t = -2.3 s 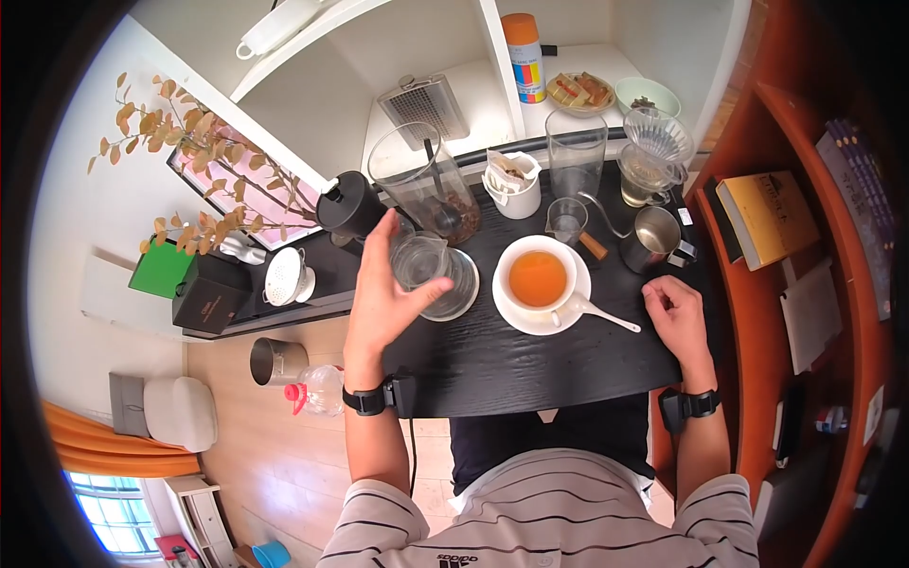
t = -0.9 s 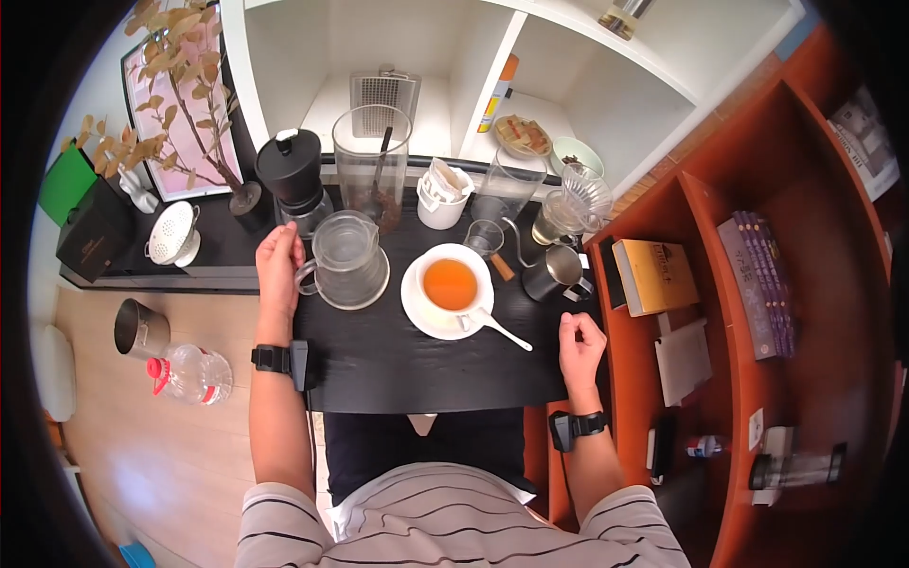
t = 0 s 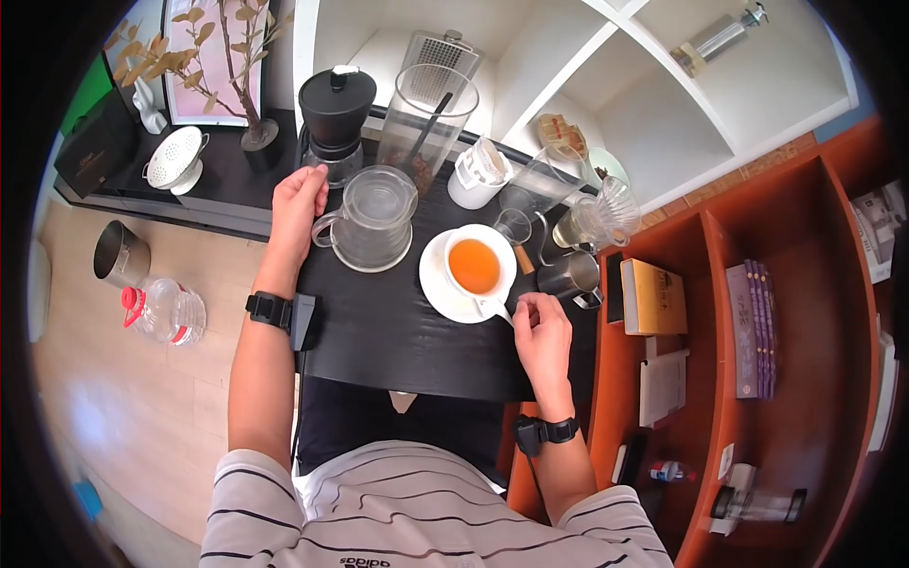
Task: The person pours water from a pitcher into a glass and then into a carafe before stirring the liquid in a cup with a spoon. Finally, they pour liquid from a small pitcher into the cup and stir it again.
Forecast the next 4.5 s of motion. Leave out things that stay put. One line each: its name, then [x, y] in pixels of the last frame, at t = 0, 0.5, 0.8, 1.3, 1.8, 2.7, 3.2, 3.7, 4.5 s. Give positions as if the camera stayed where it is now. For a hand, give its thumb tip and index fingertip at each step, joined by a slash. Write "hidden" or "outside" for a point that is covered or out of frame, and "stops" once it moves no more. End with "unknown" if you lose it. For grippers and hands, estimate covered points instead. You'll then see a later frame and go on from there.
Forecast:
white ceramic spoon: [503, 312] [511, 316] [508, 313] [509, 313] [501, 316] [542, 311] [502, 248] [492, 248] [496, 254]
right hand: [522, 302]/[524, 299] [511, 326]/[517, 317] [518, 295]/[518, 295] [510, 286]/[507, 288] [501, 291]/[500, 293] [554, 313]/[552, 309] [520, 235]/[518, 237] [519, 229]/[504, 231] [531, 223]/[519, 233]

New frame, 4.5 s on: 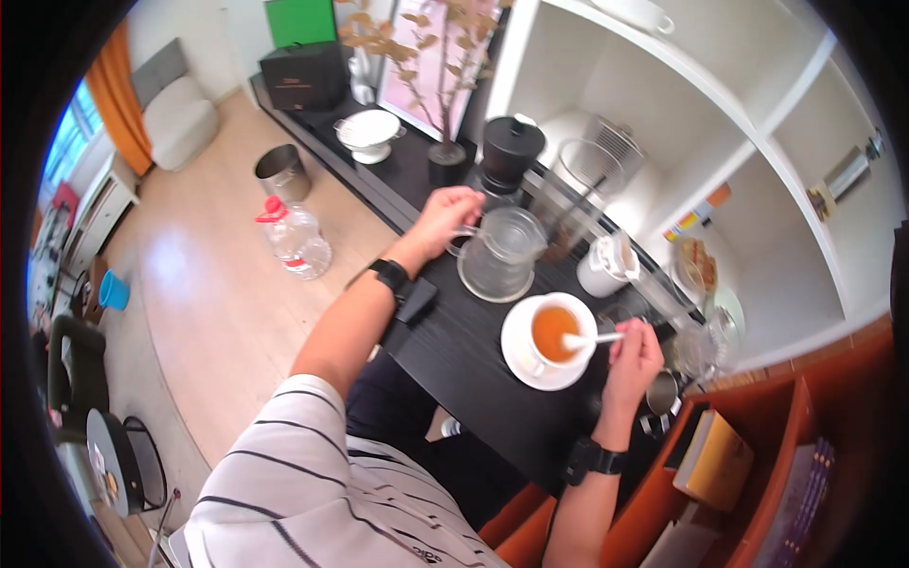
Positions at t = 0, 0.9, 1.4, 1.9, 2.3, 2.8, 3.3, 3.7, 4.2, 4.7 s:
white ceramic spoon: [591, 339] [570, 332] [579, 313] [580, 299] [589, 320] [581, 308] stops
right hand: [632, 321]/[618, 326] [605, 305]/[594, 309] [609, 291]/[600, 290] [608, 273]/[594, 278] [609, 286]/[599, 293] [607, 288]/[595, 293] [605, 289]/[594, 293] [602, 296]/[593, 300] [604, 299]/[595, 301] [607, 290]/[597, 294]

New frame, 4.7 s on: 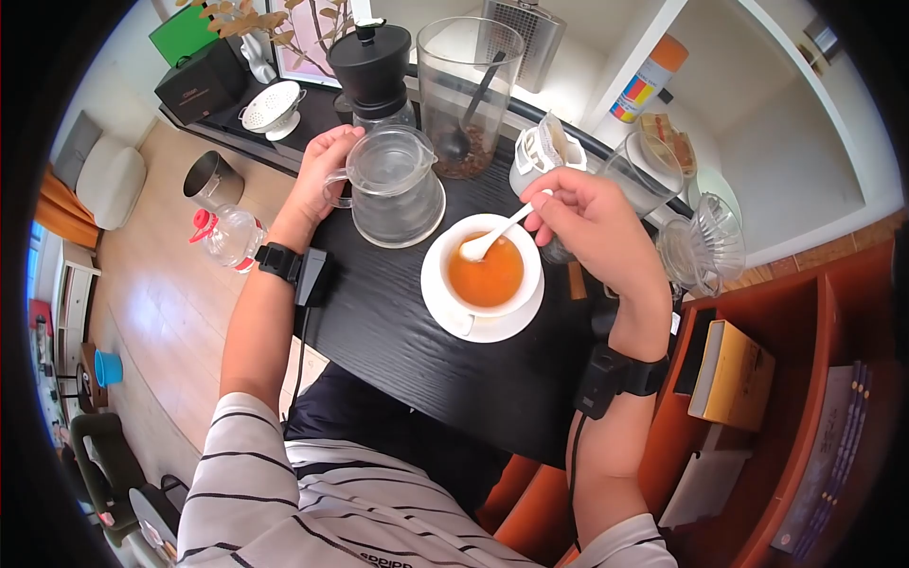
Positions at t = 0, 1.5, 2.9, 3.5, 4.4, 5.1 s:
white ceramic spoon: [501, 229] [503, 252] [527, 238] [521, 251] [517, 240] [492, 247]
right hand: [535, 196]/[524, 204] [525, 198]/[513, 211] [552, 193]/[543, 204] [546, 197]/[537, 208] [542, 197]/[531, 208] [522, 209]/[512, 221]

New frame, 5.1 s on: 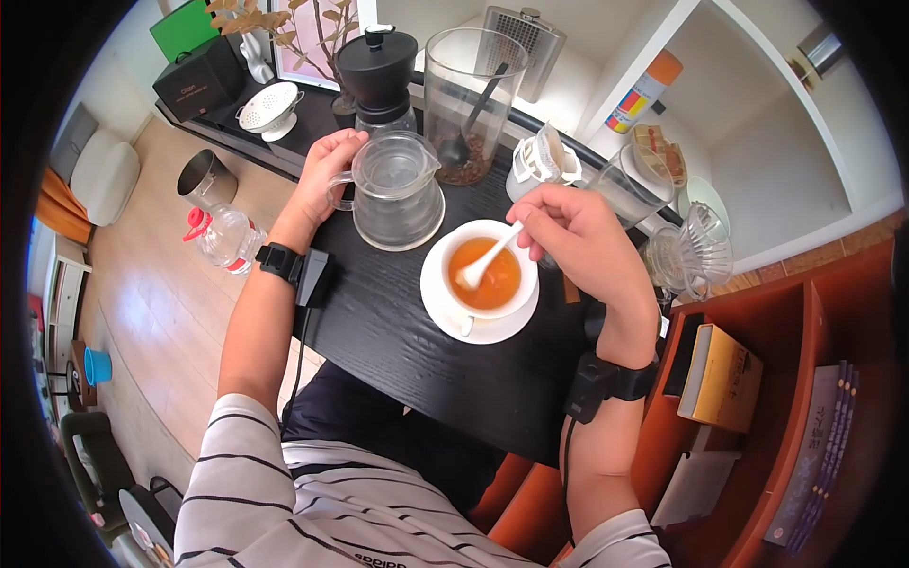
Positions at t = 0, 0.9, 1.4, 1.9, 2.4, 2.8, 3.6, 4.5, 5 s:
white ceramic spoon: [493, 251] [503, 255] [500, 258] [503, 264] [506, 259] [521, 252] [511, 240] [516, 272] [509, 285]
right hand: [522, 215]/[512, 227] [533, 221]/[525, 227] [531, 219]/[525, 226] [531, 219]/[526, 227] [529, 214]/[526, 221] [544, 204]/[539, 211] [538, 201]/[533, 210] [561, 267]/[549, 265] [540, 291]/[545, 276]

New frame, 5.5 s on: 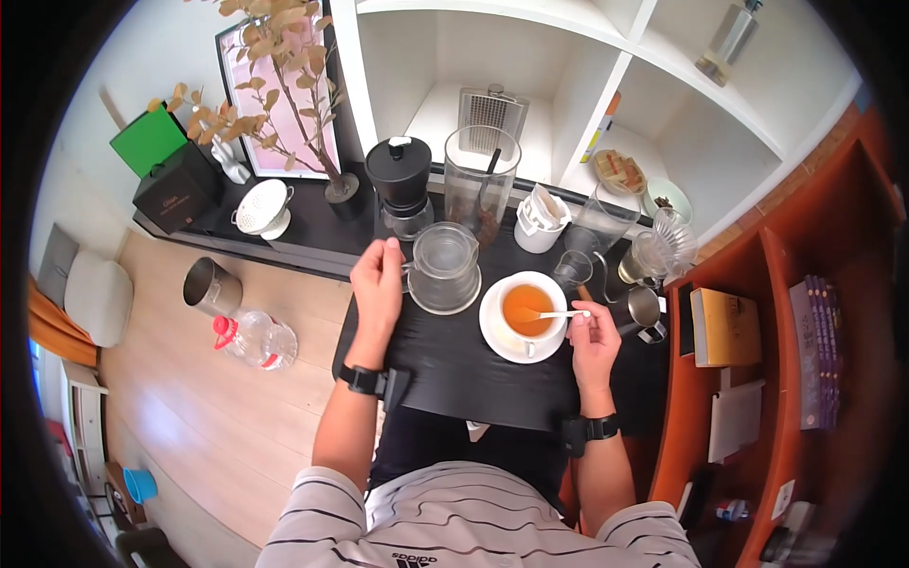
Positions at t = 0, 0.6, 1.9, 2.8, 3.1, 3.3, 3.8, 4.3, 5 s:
white ceramic spoon: [552, 314] [556, 316] [558, 315] [558, 315] [558, 315] [562, 315] [575, 316] stops
white cup with saucer: [525, 312] [525, 312] [525, 312] [529, 312] [532, 312] [535, 312] [546, 311] stops
left hand: [393, 238]/[398, 264] [385, 230]/[387, 244] [468, 323]/[469, 311] [506, 364]/[498, 288] [509, 363]/[501, 286] unknown
right hand: [575, 313]/[574, 302] [571, 315]/[573, 307] [591, 311]/[600, 303] [593, 309]/[602, 317] [594, 309]/[602, 317] [596, 310]/[606, 314] [615, 311]/[607, 307] [614, 314]/[602, 308] [615, 313]/[594, 314]

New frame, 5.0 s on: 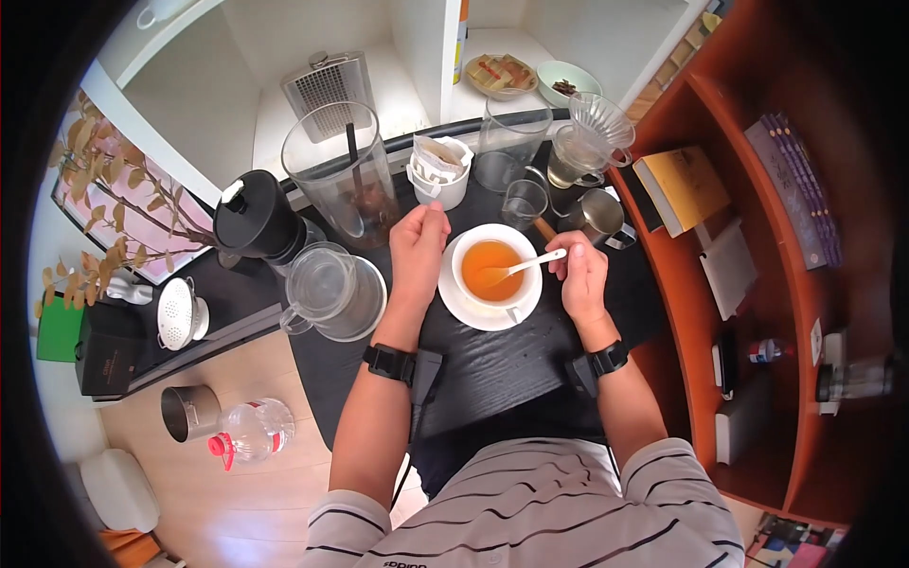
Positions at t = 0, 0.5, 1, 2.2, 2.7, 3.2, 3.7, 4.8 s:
left hand: [437, 202]/[445, 231] [447, 204]/[451, 236] [458, 200]/[459, 232] [469, 201]/[464, 232] stops
right hand: [573, 238]/[549, 247] [574, 240]/[550, 251] [581, 241]/[559, 251] [585, 243]/[552, 249] [588, 248]/[553, 247] [552, 250]/[554, 248] [550, 265]/[558, 261] [558, 248]/[554, 241]

